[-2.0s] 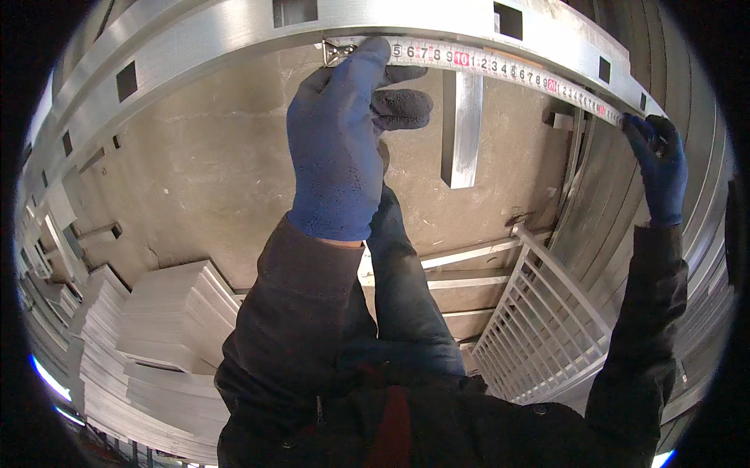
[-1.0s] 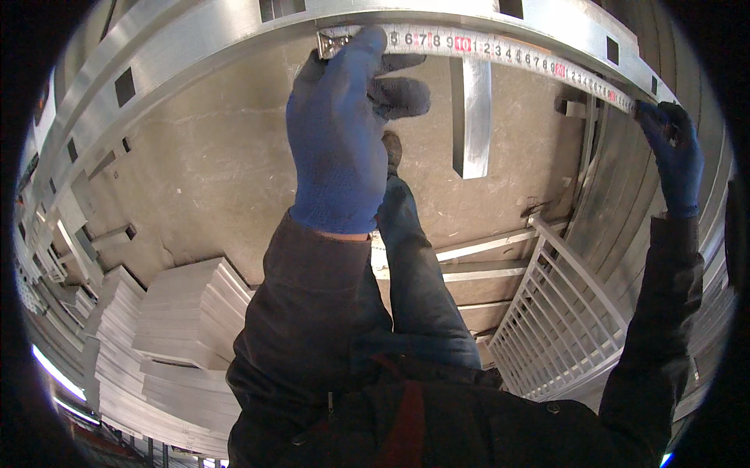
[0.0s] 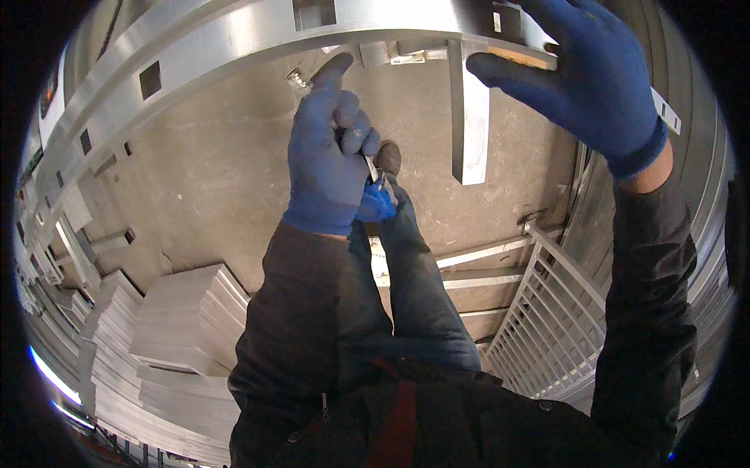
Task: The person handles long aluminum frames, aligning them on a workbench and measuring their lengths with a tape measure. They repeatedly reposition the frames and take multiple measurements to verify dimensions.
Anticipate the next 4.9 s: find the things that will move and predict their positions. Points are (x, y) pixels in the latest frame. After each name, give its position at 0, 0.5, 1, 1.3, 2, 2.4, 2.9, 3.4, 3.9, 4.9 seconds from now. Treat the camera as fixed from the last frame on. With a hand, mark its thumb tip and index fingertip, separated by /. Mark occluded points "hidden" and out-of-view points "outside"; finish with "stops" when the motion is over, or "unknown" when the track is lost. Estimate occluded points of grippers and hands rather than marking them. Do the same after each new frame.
blue tape measure: (375, 194) (376, 176) (389, 167) (328, 74) (331, 73) (332, 73) (333, 73) (359, 116) (487, 177) (508, 90)
left hand: (325, 77)/(351, 59) (340, 61)/(362, 42) (350, 57)/(362, 55) (356, 49)/(365, 49) (360, 51)/(365, 46) (359, 52)/(365, 46) (360, 52)/(368, 45) (384, 104)/(401, 99) (399, 117)/(417, 92) (374, 56)/(397, 60)
right hand: (482, 65)/outside (448, 39)/(449, 1) (437, 39)/(445, 1) (437, 37)/outside (436, 40)/outside (430, 42)/(446, 9) (438, 42)/(449, 10) (422, 247)/(417, 165) (511, 180)/(467, 165) (581, 92)/(536, 89)

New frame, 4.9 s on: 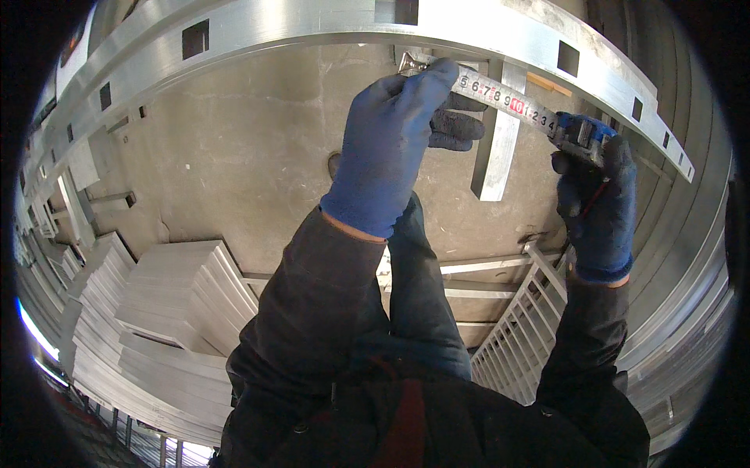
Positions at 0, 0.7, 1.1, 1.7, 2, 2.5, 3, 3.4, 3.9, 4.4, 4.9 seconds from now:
blue tape measure: (557, 126) (570, 124) (572, 122) (574, 119) (571, 114) (574, 107) (574, 106) (571, 117) (424, 190) (444, 181) (445, 182)
left hand: (441, 67)/(455, 74) (443, 61)/(459, 69) (436, 63)/(457, 75) (434, 68)/(459, 81) (431, 66)/(452, 70) (430, 65)/(450, 60) (436, 66)/(451, 67) (420, 67)/(443, 67) (365, 87)/(388, 88) (371, 73)/(408, 42) (365, 70)/(406, 41)
right hand: (618, 141)/(577, 128) (621, 148)/(586, 130) (615, 149)/(582, 128) (613, 143)/(584, 123) (626, 138)/(589, 115) (607, 153)/(610, 114) (592, 149)/(608, 109) (602, 151)/(577, 122) (546, 94)/(573, 21) (495, 66)/(518, 37) (500, 64)/(524, 40)

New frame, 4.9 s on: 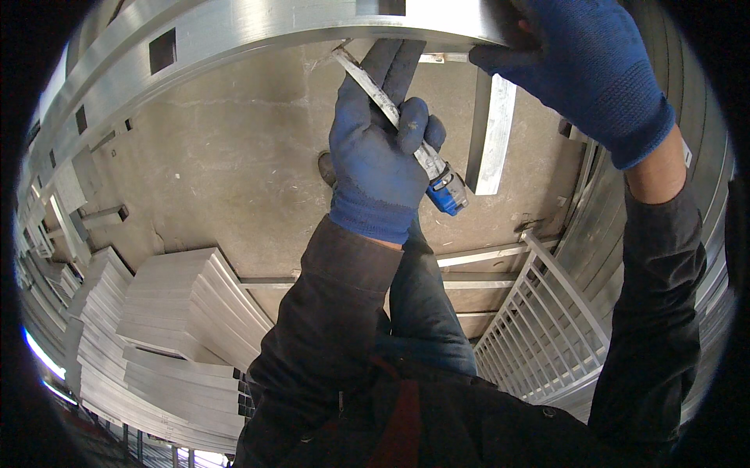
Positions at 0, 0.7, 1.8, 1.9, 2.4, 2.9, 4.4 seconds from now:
blue tape measure: (441, 184) (440, 181) (427, 189) (404, 180) (444, 241) (553, 136) (591, 106)
left hand: (349, 69)/(392, 35) (344, 67)/(391, 35) (350, 93)/(389, 72) (356, 111)/(391, 101) (384, 139)/(411, 128) (420, 86)/(435, 91) (415, 63)/(428, 56)
right hand: (496, 56)/(521, 30) (495, 60)/(519, 25) (522, 82)/outside (515, 209)/(543, 97) (454, 256)/(417, 220) (599, 156)/(550, 139) (644, 138)/(606, 107)

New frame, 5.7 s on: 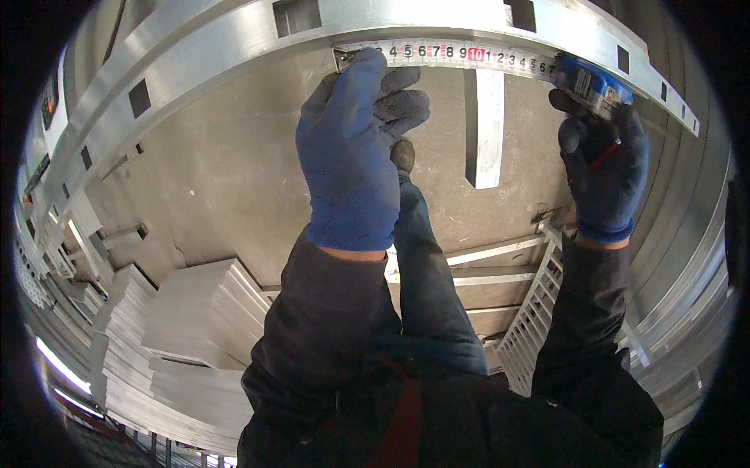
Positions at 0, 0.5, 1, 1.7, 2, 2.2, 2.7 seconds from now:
blue tape measure: (562, 73) (568, 78) (388, 195) (394, 161) stops
left hand: (358, 65)/(378, 57) (359, 76)/(379, 57) (313, 125)/(336, 126) (296, 87)/(339, 45) (304, 85)/(348, 49) (300, 87)/(338, 48) (300, 86)/(346, 51)
right hand: (633, 112)/(583, 76) (626, 119)/(583, 86) (500, 156)/(526, 27) (420, 41)/outside (411, 41)/outside (418, 43)/outside (418, 43)/outside

